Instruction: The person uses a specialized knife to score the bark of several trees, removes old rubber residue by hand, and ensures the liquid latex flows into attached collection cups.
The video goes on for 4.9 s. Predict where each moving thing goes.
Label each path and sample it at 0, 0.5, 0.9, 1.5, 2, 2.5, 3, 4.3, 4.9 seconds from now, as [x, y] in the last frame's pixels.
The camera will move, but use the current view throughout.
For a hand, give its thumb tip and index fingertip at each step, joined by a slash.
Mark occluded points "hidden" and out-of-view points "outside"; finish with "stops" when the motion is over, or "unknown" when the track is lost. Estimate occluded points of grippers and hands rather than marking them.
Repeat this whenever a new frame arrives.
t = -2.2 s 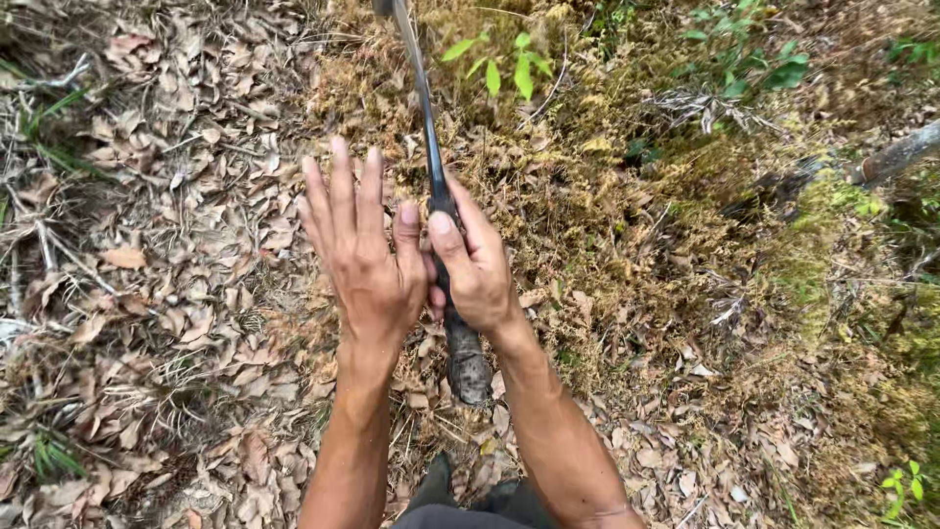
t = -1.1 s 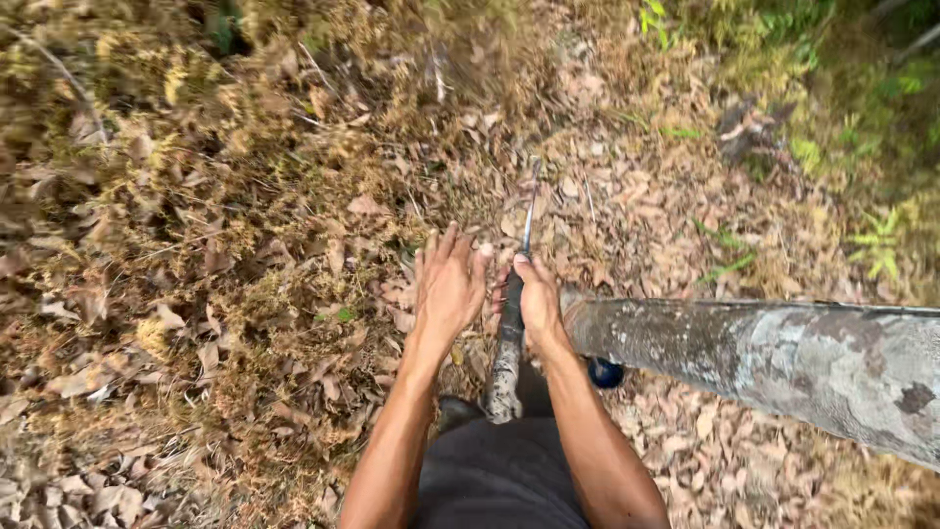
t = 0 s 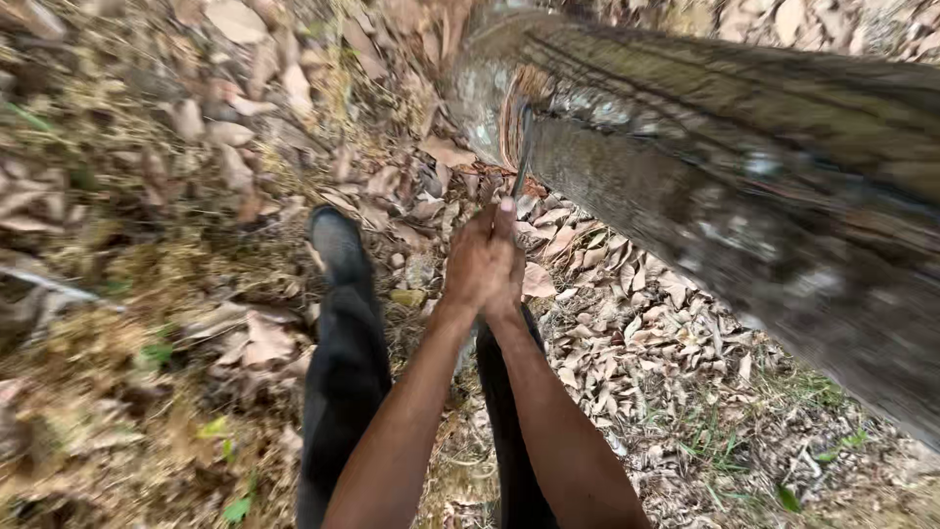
hooked tapping knife: [510, 209] [513, 153] [511, 167] [519, 166] [518, 170] [520, 178] [530, 206] [589, 194] [643, 170]
left hand: [504, 206]/[502, 218] [499, 150]/[499, 153] [502, 168]/[504, 173] [505, 172]/[505, 175] [508, 180]/[512, 183] [515, 185]/[523, 189] [527, 218]/[529, 209] [578, 211]/[580, 196] [636, 165]/[610, 168]
right hand: [493, 239]/[476, 231] [486, 185]/[469, 180] [491, 200]/[472, 197] [493, 197]/[476, 200] [504, 199]/[491, 210] [512, 214]/[502, 221] [528, 225]/[514, 236] [600, 211]/[593, 226] [644, 185]/[654, 181]

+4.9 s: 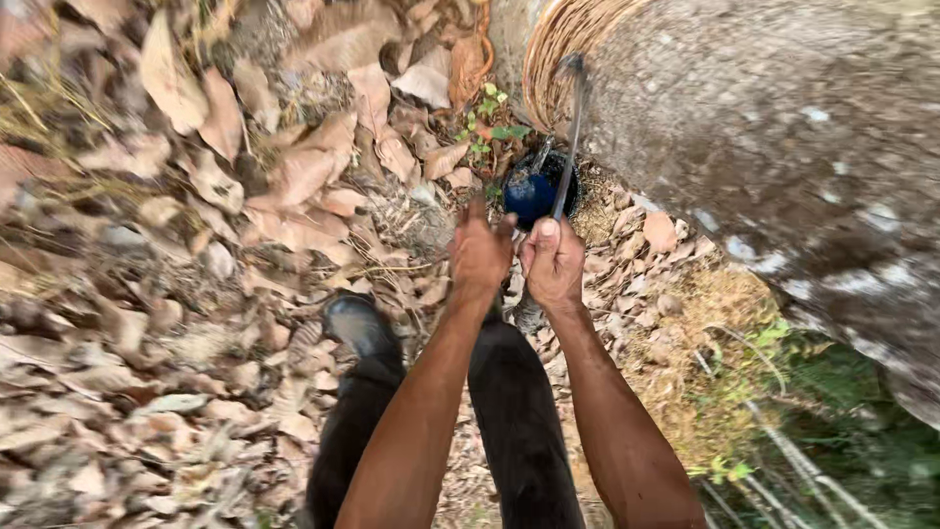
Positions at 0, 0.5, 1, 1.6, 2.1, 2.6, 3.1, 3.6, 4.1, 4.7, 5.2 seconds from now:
hooked tapping knife: [557, 216] [557, 242] [528, 167] [535, 114] [544, 127] [550, 160] [576, 181] [576, 147] [588, 137] [600, 133] [608, 121]
blue latex collection cup: [538, 188] [479, 231] [424, 243] [361, 256] [361, 256] [361, 256] [361, 256] [361, 256] [361, 256] hidden hidden
left hand: [506, 223]/[478, 199] [506, 189]/[504, 180] [395, 179]/[319, 163] [516, 134]/[514, 128] [526, 157]/[523, 144] [541, 177]/[552, 173] [567, 191]/[570, 170] [568, 174]/[567, 148] [582, 168]/[582, 147] [597, 175]/[598, 153] [607, 159]/[610, 140]
right hand: [543, 226]/[531, 243] [549, 251]/[543, 265] [515, 185]/[499, 197] [474, 185]/[465, 187] [511, 190]/[499, 191] [545, 192]/[529, 197] [580, 190]/[565, 197] [582, 173]/[571, 180] [599, 170]/[594, 174] [607, 173]/[603, 173] [616, 156]/[612, 157]

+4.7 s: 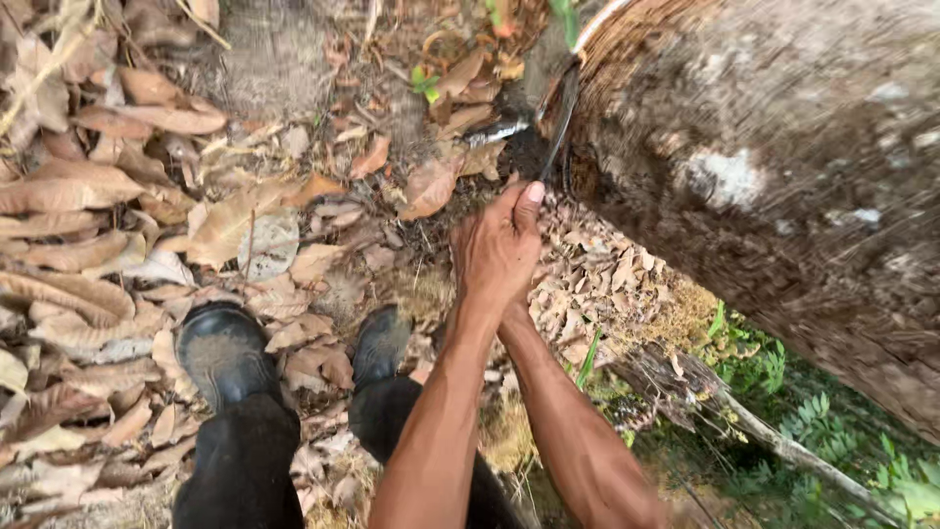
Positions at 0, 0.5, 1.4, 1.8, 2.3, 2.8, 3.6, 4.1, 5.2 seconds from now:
hooked tapping knife: [540, 179] [539, 188] [538, 207] [451, 264] [378, 266] [298, 257] [208, 264] [326, 321] outside
blue latex collection cup: hidden hidden hidden hidden hidden hidden [312, 189] [470, 183] [470, 183]
curled strip of bark and rubber: hidden hidden [578, 118] [578, 118] [490, 140] hidden hidden hidden hidden
left hand: [538, 191]/[533, 189] [532, 205]/[531, 201] [521, 230]/[521, 227] [450, 264]/[475, 265] [373, 272]/[410, 259] [292, 259]/[348, 263] [200, 237]/[259, 243] [338, 315]/[363, 307] unknown
right hand: [483, 241]/[473, 242] [496, 240]/[485, 241] [503, 278]/[494, 280] [499, 278]/[474, 259] [531, 120]/[517, 128] [376, 253]/[357, 246] [397, 200]/[398, 215] [496, 213]/[496, 199] outside

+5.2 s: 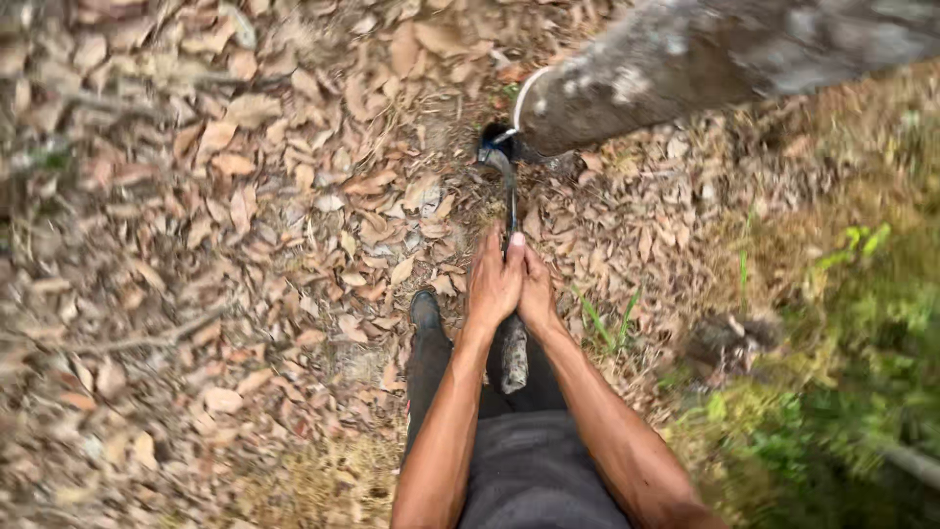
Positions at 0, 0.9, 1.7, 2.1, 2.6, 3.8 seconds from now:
hooked tapping knife: [511, 250] [838, 360] outside outside outside outside
left hand: [518, 238]/[499, 220] [839, 322]/[823, 301] outside outside outside outside
right hand: [514, 258]/[506, 249] [842, 353]/[860, 355] outside outside outside outside

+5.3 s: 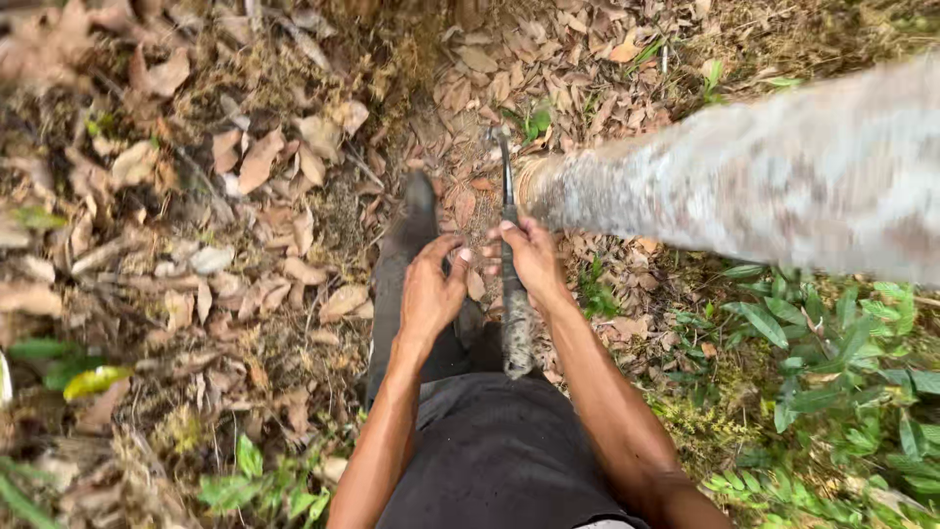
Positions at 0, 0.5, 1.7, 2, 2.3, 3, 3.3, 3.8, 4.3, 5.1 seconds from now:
hooked tapping knife: [511, 242] [579, 97] [516, 186] [520, 190] [519, 189] [514, 186] [498, 191] [488, 189] [496, 203] [491, 214]
left hand: [465, 258]/[461, 244] [564, 45]/[559, 45] [532, 163]/[517, 174] [534, 165]/[526, 176] [535, 163]/[528, 173] [528, 164]/[516, 176] [507, 171]/[497, 183] [492, 178]/[485, 186] [508, 174]/[501, 184] [496, 201]/[490, 206]
right hand: [508, 230]/[501, 233] [600, 80]/[577, 82] [483, 170]/[478, 180] [483, 177]/[484, 188] [484, 180]/[486, 189] [480, 181]/[487, 185] [477, 185]/[478, 194] [476, 192]/[473, 185] [455, 219]/[453, 212] [474, 224]/[467, 219]

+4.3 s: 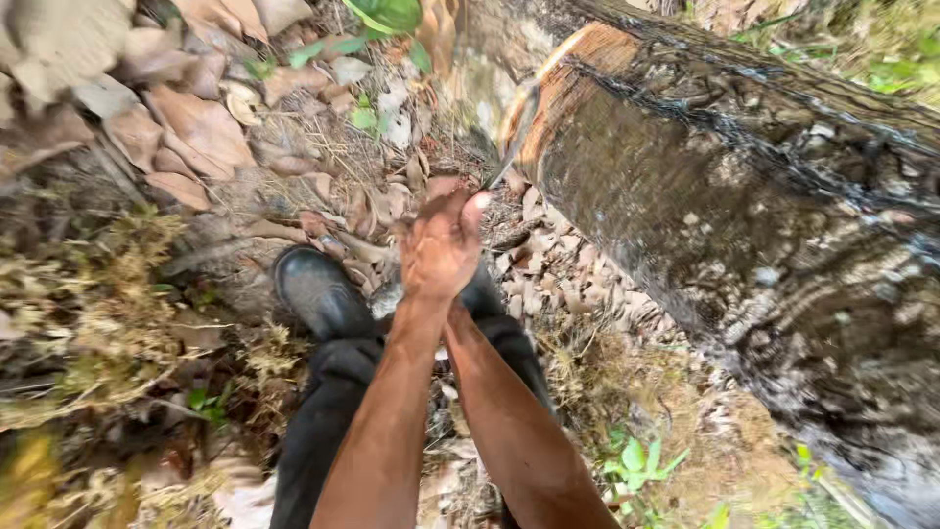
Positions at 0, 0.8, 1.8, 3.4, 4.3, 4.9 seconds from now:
hooked tapping knife: [489, 188] [508, 221] [554, 210] [592, 141] [635, 144] [607, 134]
left hand: [484, 196]/[481, 194] [510, 236]/[499, 227] [535, 238]/[546, 226] [578, 225]/[586, 198] [647, 184]/[649, 153] [627, 186]/[630, 153]
right hand: [454, 241]/[439, 236] [494, 239]/[478, 245] [555, 221]/[542, 238] [601, 165]/[594, 154] [649, 149]/[649, 140] [631, 123]/[626, 123]

